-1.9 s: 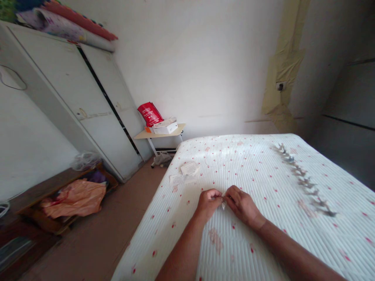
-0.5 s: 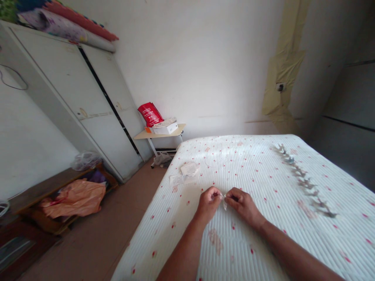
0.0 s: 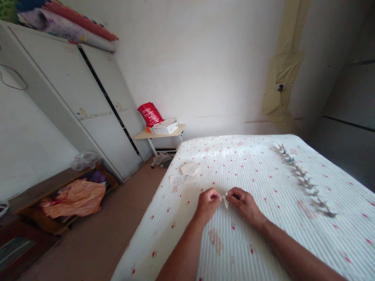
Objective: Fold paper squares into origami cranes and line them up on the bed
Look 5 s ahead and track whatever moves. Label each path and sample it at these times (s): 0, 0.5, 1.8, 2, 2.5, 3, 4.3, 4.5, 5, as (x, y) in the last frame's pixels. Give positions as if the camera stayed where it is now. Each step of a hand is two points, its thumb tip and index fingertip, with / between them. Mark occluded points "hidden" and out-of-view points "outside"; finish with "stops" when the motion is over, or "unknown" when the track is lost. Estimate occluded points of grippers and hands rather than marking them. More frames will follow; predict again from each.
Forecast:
left hand: (219, 199)/(220, 200) (218, 201)/(221, 201) (222, 199)/(225, 195) (222, 198)/(224, 196) (220, 196)/(223, 198) (214, 195)/(216, 187) (221, 203)/(228, 202) (219, 203)/(226, 202) (219, 202)/(222, 203)
right hand: (229, 196)/(230, 201) (228, 196)/(230, 200) (229, 195)/(229, 201) (228, 195)/(229, 201) (228, 195)/(229, 200) (229, 193)/(230, 199) (237, 200)/(227, 201) (238, 198)/(229, 198) (237, 203)/(230, 207)

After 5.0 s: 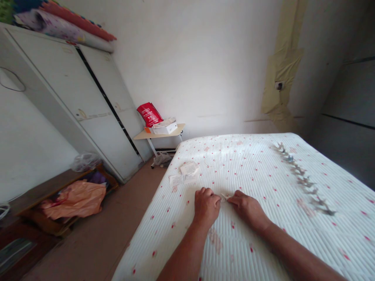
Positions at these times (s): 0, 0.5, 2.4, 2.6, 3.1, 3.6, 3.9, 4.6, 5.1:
right hand: (236, 202)/(230, 207) (232, 203)/(228, 207) (237, 204)/(232, 208) (238, 203)/(232, 207) (237, 203)/(232, 208) (236, 204)/(232, 207) (238, 200)/(229, 200) (233, 196)/(228, 196) (228, 198)/(227, 197)

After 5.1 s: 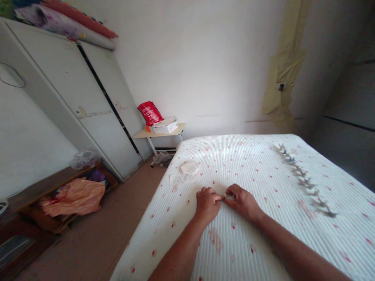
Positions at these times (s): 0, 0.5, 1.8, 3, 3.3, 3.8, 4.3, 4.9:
left hand: (218, 200)/(225, 198) (220, 199)/(221, 191) (223, 199)/(223, 199) (218, 204)/(222, 191) (220, 201)/(225, 198) (221, 199)/(222, 195) (220, 198)/(219, 190) (224, 197)/(219, 186)

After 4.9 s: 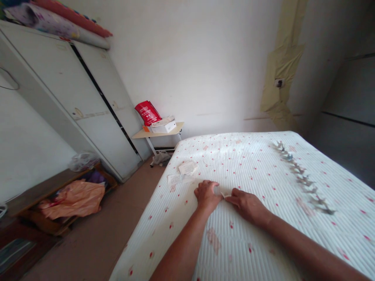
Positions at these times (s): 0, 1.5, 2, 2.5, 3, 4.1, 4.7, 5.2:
small white paper crane: (224, 195) (224, 194) (224, 195) (224, 196) (225, 195) (245, 181) (254, 170) (267, 139)
left hand: (222, 196)/(218, 185) (221, 197)/(218, 186) (211, 199)/(215, 191) (219, 204)/(219, 200) (219, 202)/(220, 202) (240, 185)/(240, 186) (240, 184)/(240, 181) (223, 185)/(225, 185)
right hand: (233, 200)/(228, 203) (234, 201)/(228, 199) (241, 199)/(230, 195) (249, 206)/(243, 210) (247, 208)/(242, 214) (249, 182)/(250, 182) (256, 172)/(255, 174) (264, 142)/(272, 142)

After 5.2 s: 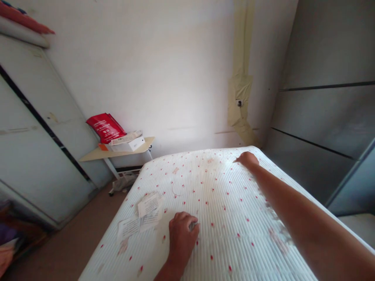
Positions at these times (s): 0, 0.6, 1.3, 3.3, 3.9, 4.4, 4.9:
small white paper crane: (236, 162) (238, 165) (241, 145) hidden (238, 163) stops
right hand: (234, 161)/(241, 160) (240, 164)/(244, 164) (242, 148)/(243, 148) unknown

